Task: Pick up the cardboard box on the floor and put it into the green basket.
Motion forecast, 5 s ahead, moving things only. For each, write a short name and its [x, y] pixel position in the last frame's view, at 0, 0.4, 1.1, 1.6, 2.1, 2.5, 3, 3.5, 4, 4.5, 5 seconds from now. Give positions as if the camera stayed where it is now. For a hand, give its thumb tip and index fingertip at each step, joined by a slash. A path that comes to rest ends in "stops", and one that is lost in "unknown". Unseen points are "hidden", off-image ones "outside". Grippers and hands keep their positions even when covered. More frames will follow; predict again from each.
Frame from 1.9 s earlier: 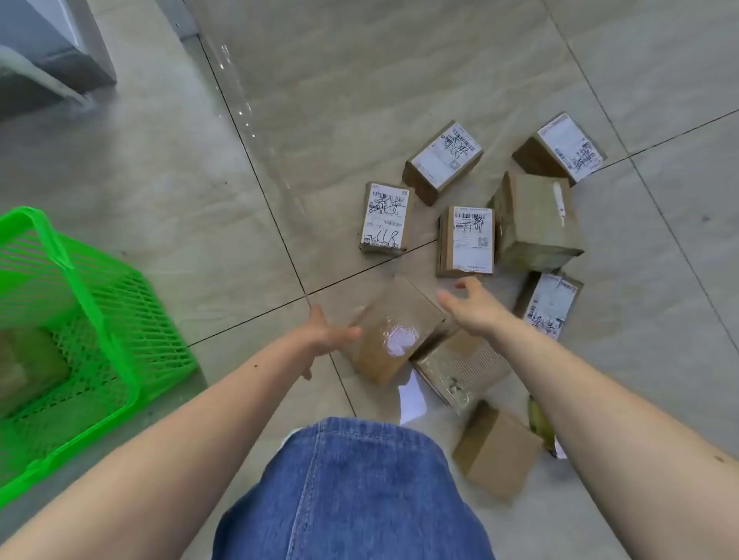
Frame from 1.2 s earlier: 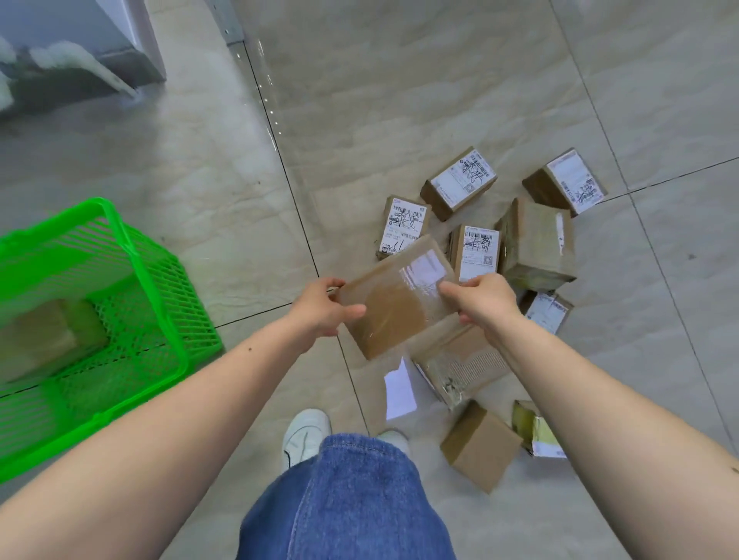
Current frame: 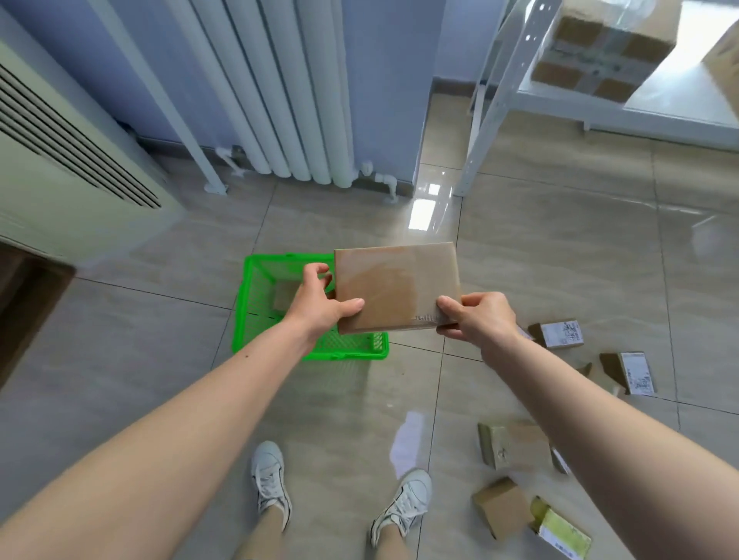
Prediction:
plain taped cardboard box: [397, 288] [309, 253] [329, 290] [338, 296] stops
left hand: [367, 305]/[333, 268] [261, 282]/[255, 247] [306, 309]/[300, 289] [318, 311]/[313, 287] [322, 307]/[315, 285] [325, 295]/[324, 292] [359, 312]/[356, 317] [458, 429]/[453, 435] [575, 505]/[564, 509] [569, 463]/[557, 461] [510, 443]/[488, 412]
right hand: [436, 298]/[440, 314] [346, 275]/[340, 285] [353, 308]/[346, 312] [356, 312]/[354, 313] [358, 309]/[368, 303] [376, 308]/[377, 301] [397, 358]/[410, 352] [500, 488]/[513, 485] outside [637, 509]/[634, 516] [558, 467]/[568, 467]

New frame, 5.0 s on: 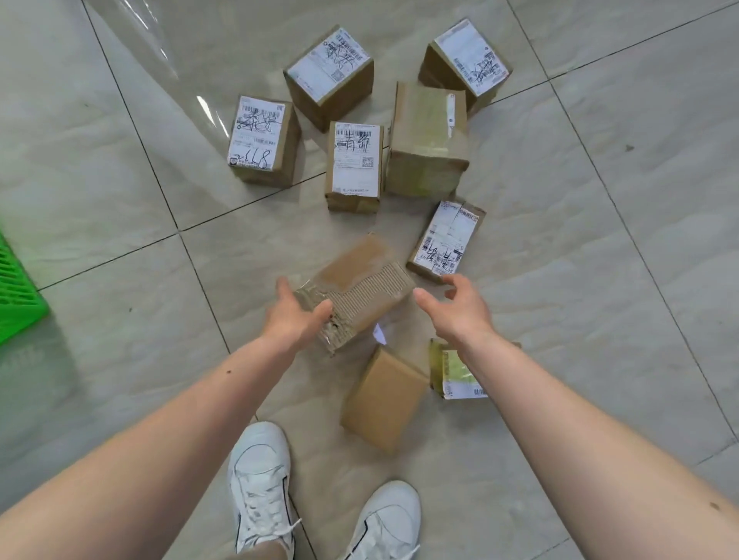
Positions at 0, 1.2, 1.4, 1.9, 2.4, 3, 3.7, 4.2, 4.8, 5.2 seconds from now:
cardboard box with torn corrugated top: [356, 292] [265, 181] hidden hidden hidden hidden outside outside outside outside
left hand: [331, 301]/[280, 276] [119, 166]/outside unknown
right hand: [412, 286]/[438, 273] [378, 153]/[437, 131] unknown

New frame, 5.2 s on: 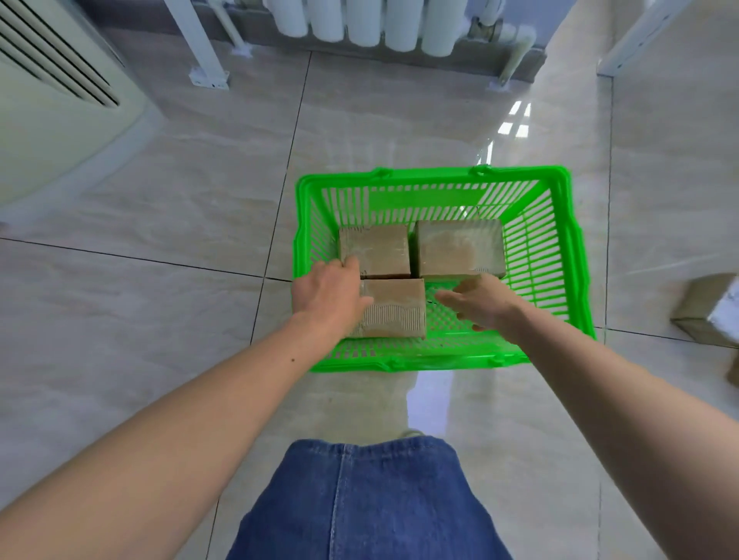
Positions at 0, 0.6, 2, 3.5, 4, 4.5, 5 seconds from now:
left hand: [372, 293]/[347, 267] outside/[619, 147] unknown
right hand: [433, 290]/[460, 314] outside unknown

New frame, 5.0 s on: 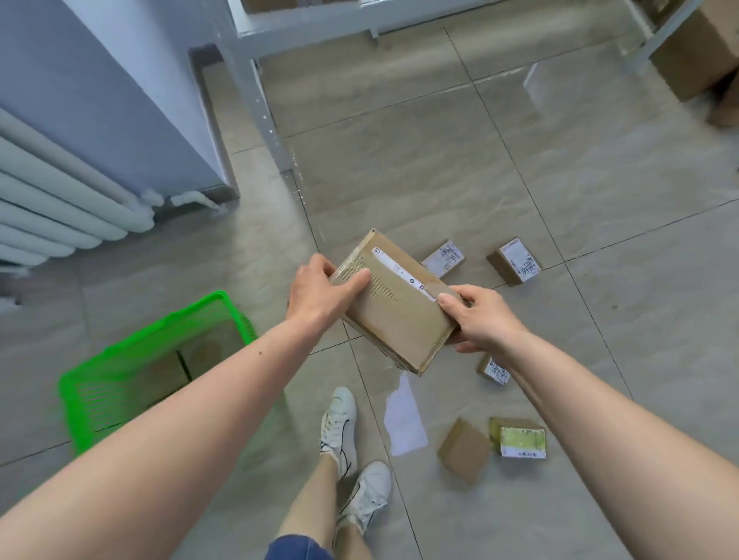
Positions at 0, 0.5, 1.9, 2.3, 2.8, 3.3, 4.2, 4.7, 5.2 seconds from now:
cardboard box with white label strip: [395, 301] [210, 390] [211, 403] [223, 397] [231, 396] [232, 392] [220, 396] stops
left hand: [370, 270]/[340, 276] [167, 386]/[162, 394] [189, 411]/[173, 394] [205, 410]/[188, 395] [214, 410]/[191, 392] [214, 405]/[187, 388] [133, 440]/[132, 433] [272, 365]/[269, 362] [371, 271]/[364, 278]
right hand: [440, 295]/[436, 293] [215, 384]/[273, 351] [221, 391]/[223, 369] [231, 382]/[236, 367] [243, 382]/[246, 363] [248, 376]/[250, 362] [242, 457]/[247, 456] [396, 414]/[395, 421] [448, 285]/[460, 284]

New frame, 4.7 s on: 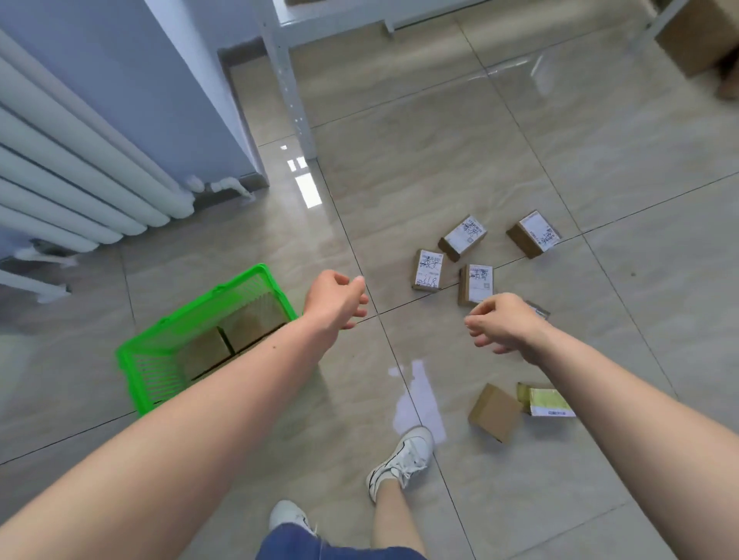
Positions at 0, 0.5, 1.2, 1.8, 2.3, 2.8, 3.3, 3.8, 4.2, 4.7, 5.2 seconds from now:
small labeled box with handwritten numbers: [427, 269] [427, 269] [427, 269] [437, 264] [444, 213] [408, 234] [275, 301] [147, 364] [167, 364] [181, 357] [178, 359]
left hand: [359, 277]/[351, 280] [435, 210]/[424, 222] [429, 256]/[418, 258] [428, 260]/[435, 259] [435, 210]/[439, 203] [396, 242]/[394, 231] [255, 325]/[254, 306] [131, 392]/[121, 383] [159, 383]/[151, 377] [179, 371]/[166, 360] [163, 385]/[165, 379]
right hand: [468, 320]/[467, 325] [504, 223]/[513, 225] [452, 263]/[455, 267] [451, 263]/[446, 262] [464, 214]/[465, 206] [429, 239]/[431, 229] [295, 311]/[282, 314] [167, 372]/[149, 378] [183, 368]/[174, 368] [194, 361]/[189, 360] [187, 364]/[207, 356]

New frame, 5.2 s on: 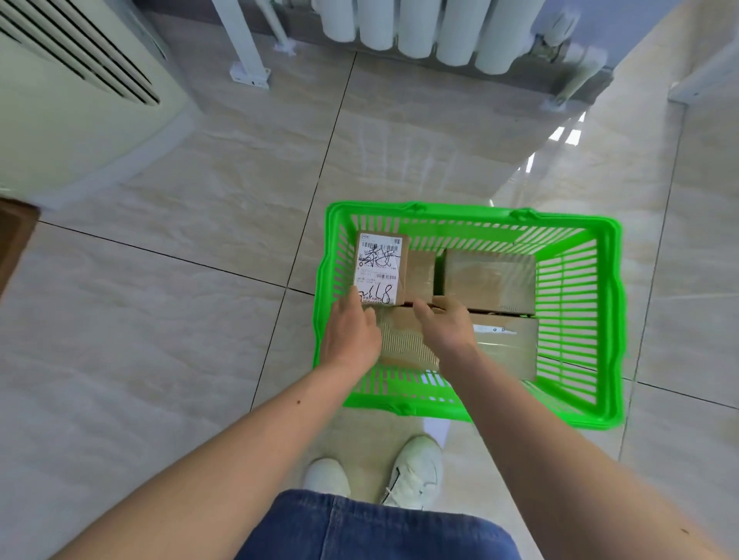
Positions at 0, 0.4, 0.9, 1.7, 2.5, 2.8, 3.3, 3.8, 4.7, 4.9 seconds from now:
left hand: [366, 307]/[363, 295] [458, 316]/[444, 330] outside outside outside outside outside outside outside outside
right hand: [413, 298]/[430, 299] [560, 342]/[544, 346] outside outside outside outside outside outside outside outside

